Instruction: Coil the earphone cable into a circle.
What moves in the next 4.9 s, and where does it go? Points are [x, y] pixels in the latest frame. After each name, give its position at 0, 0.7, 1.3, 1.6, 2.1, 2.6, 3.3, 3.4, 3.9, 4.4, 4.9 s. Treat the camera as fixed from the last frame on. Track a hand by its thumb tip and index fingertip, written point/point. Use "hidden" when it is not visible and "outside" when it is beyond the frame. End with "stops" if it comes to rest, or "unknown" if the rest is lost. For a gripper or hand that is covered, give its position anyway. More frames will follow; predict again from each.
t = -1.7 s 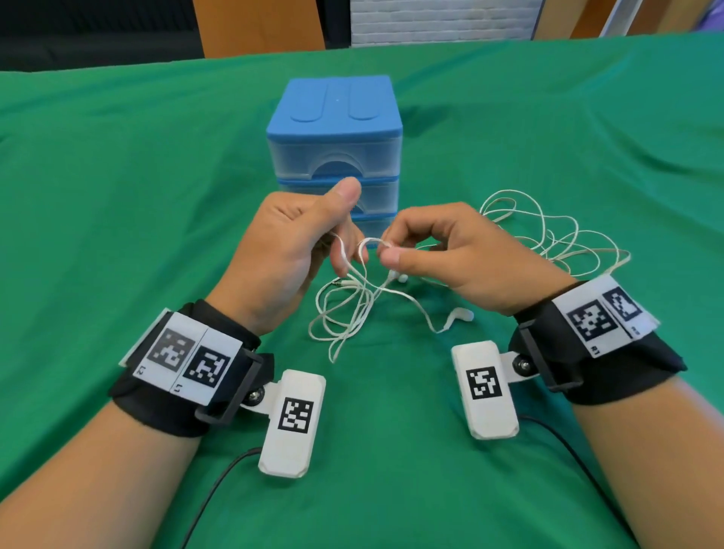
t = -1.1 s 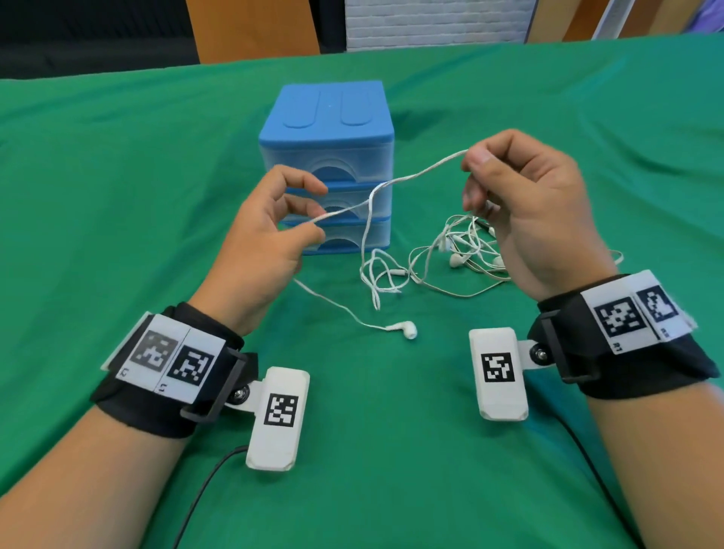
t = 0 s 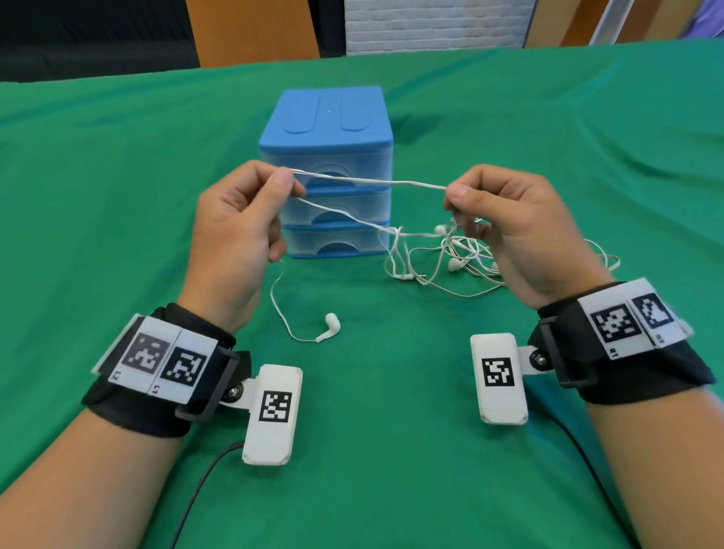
white wired earphones: [385, 232] [383, 240] [372, 248] [364, 262] [370, 288] [364, 290] [364, 255] stops
left hand: [287, 176]/[296, 198] [266, 176]/[276, 196] [303, 200]/[303, 226] [310, 210]/[299, 231] [355, 302]/[350, 289] [359, 304]/[346, 304] [368, 260]/[361, 262] [365, 257]/[360, 261] [364, 256]/[358, 253] [360, 259]/[359, 257] [358, 250]/[354, 247]
right hand: [449, 192]/[453, 208] [461, 180]/[474, 190] [501, 152]/[514, 163] [458, 172]/[474, 178] [478, 184]/[490, 175] [427, 205]/[436, 216] [389, 241]/[387, 249] [390, 242]/[386, 247] [393, 253]/[396, 261] [394, 253]/[385, 248] [387, 269]/[383, 266]

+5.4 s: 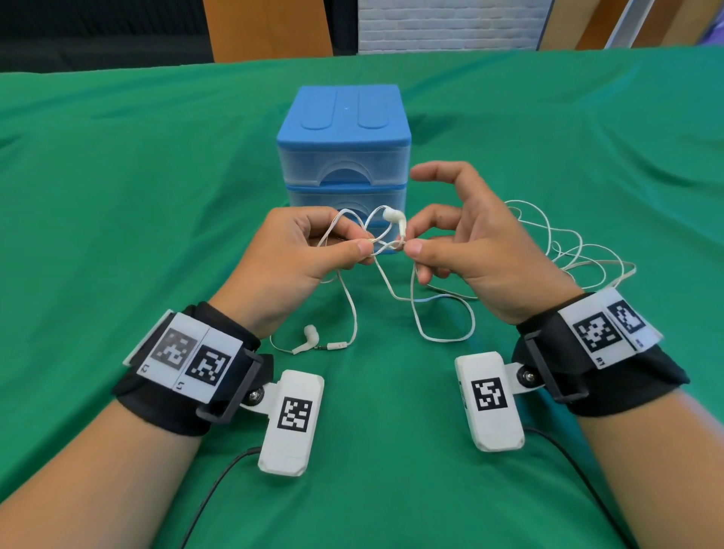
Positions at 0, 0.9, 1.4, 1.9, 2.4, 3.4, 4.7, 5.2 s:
white wired earphones: [382, 251] [373, 248] [377, 252] [380, 252] [379, 256] [382, 251] [385, 278] [372, 261]
left hand: [368, 248]/[364, 248] [361, 235]/[358, 230] [369, 237]/[366, 231] [373, 249]/[370, 244] [376, 254]/[372, 249] [387, 263]/[370, 235] [353, 214]/[355, 220] [329, 197]/[343, 211]
right hand: [407, 249]/[410, 190] [414, 255]/[404, 246] [395, 250]/[385, 245] [407, 235]/[418, 242] [410, 226]/[410, 238] [384, 248]/[391, 245] [400, 237]/[383, 217] [445, 197]/[447, 208]

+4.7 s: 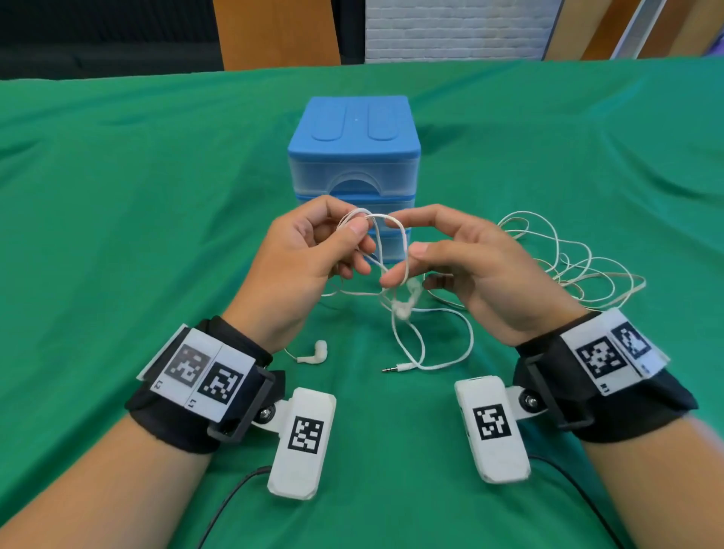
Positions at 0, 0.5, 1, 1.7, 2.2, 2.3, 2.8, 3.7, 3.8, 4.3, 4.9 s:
white wired earphones: [394, 289] [381, 272] [341, 260] [373, 291] [414, 261] [411, 226] [476, 211] [414, 242] [401, 245] [365, 255] [386, 246]
left hand: [362, 225]/[365, 231] [339, 208]/[353, 222] [311, 198]/[330, 211] [350, 207]/[383, 225] [377, 211]/[397, 228] [375, 210]/[387, 237] [378, 216]/[383, 247] [426, 181]/[435, 219] [413, 190]/[423, 222] [369, 236]/[378, 254] [378, 241]/[387, 255]
right hand: [409, 248]/[392, 228] [455, 210]/[457, 221] [561, 144]/[570, 177] [489, 181]/[491, 173] [456, 202]/[462, 213] [504, 174]/[513, 190] [635, 138]/[642, 175] [462, 181]/[451, 178] [427, 192]/[426, 190] [418, 199]/[429, 213] [433, 229]/[438, 235]

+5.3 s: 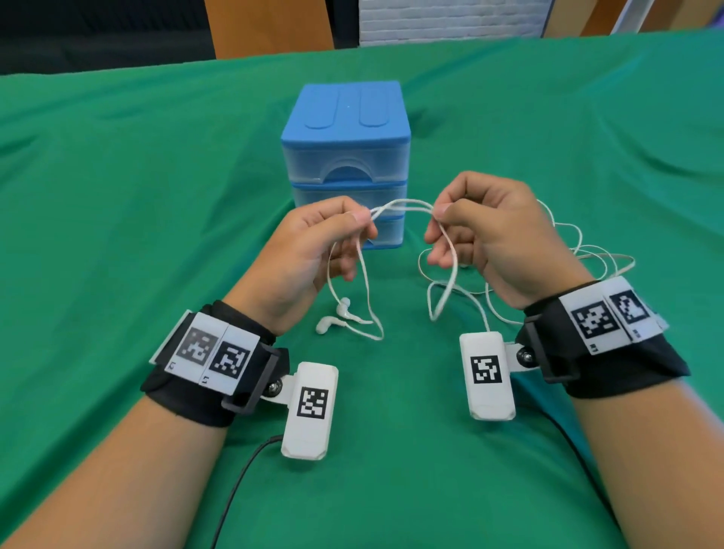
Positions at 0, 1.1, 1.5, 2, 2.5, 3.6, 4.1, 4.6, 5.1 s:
white wired earphones: [390, 221] [409, 190] [385, 239] [381, 239] [356, 232] [379, 219] [332, 214] [338, 206] [351, 207]
left hand: [363, 214]/[372, 240] [346, 215]/[362, 219] [363, 224]/[389, 242] [371, 230]/[374, 253] [356, 214]/[388, 206] [377, 220]/[404, 240] [344, 206]/[345, 164] [357, 224]/[355, 166] [358, 206]/[366, 234]
right hand: [438, 216]/[444, 217] [496, 144]/[494, 159] [428, 230]/[403, 177] [391, 228]/[395, 243] [392, 244]/[400, 268] [390, 180]/[416, 203] [360, 249]/[380, 278] [363, 252]/[368, 280] [365, 184]/[395, 194]

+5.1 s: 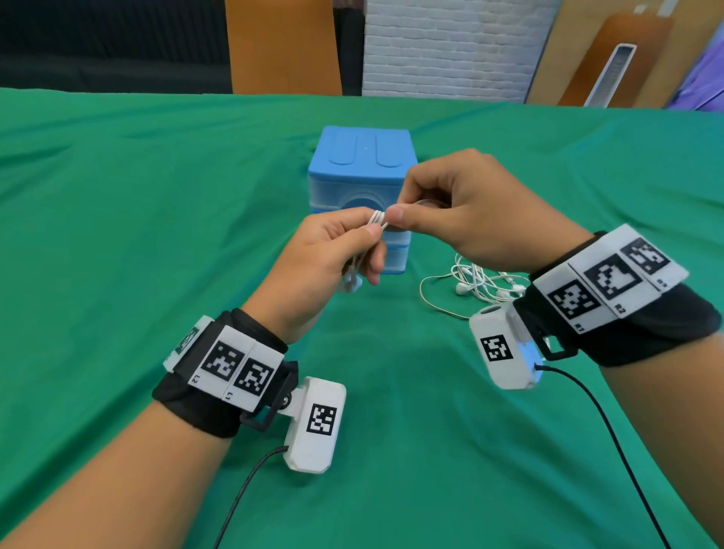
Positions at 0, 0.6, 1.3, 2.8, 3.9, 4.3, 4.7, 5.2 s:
white wired earphones: [371, 232] [363, 251] [347, 235] [357, 220] [349, 218] [370, 212] [355, 225] [350, 226]
left hand: [377, 231]/[382, 256] [369, 228]/[393, 250] [352, 226]/[355, 194] [358, 224]/[378, 203] [346, 209]/[367, 182] [365, 210]/[394, 216] [342, 196]/[360, 211] [336, 185]/[351, 211]
right hand: [386, 213]/[410, 224] [384, 223]/[405, 241] [365, 288]/[372, 313] [377, 231]/[394, 252] [370, 236]/[382, 262] [390, 174]/[418, 197] [382, 195]/[376, 211] [369, 200]/[356, 206]

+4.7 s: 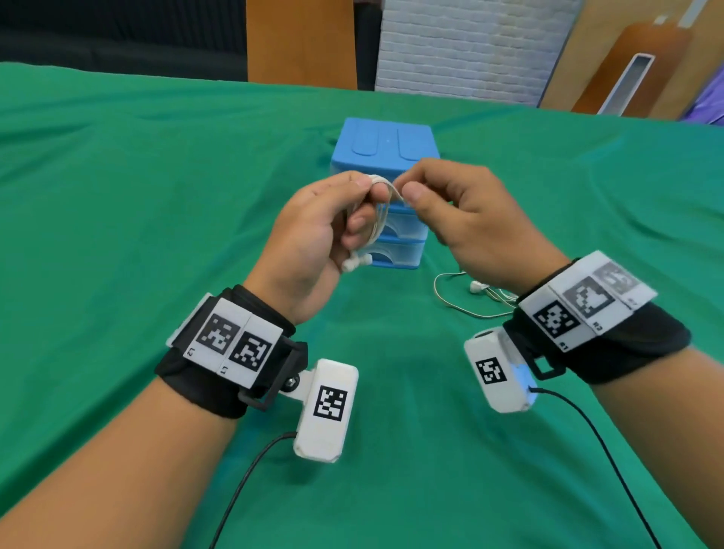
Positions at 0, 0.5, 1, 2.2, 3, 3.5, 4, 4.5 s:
white wired earphones: [379, 215] [376, 216] [377, 210] [384, 226] [387, 229] [385, 233] [394, 237] [397, 299]
left hand: [369, 185]/[387, 201] [364, 174]/[379, 200] [361, 182]/[378, 195] [373, 205]/[379, 196] [376, 209]/[382, 200] [372, 211]/[374, 205] [383, 216]/[385, 206] [383, 281]/[384, 274]
right hand: [408, 186]/[400, 203] [396, 190]/[382, 196] [389, 180]/[391, 199] [405, 217]/[392, 213] [405, 239]/[422, 196] [403, 250]/[408, 213] [410, 255]/[409, 224] [421, 313]/[417, 277]

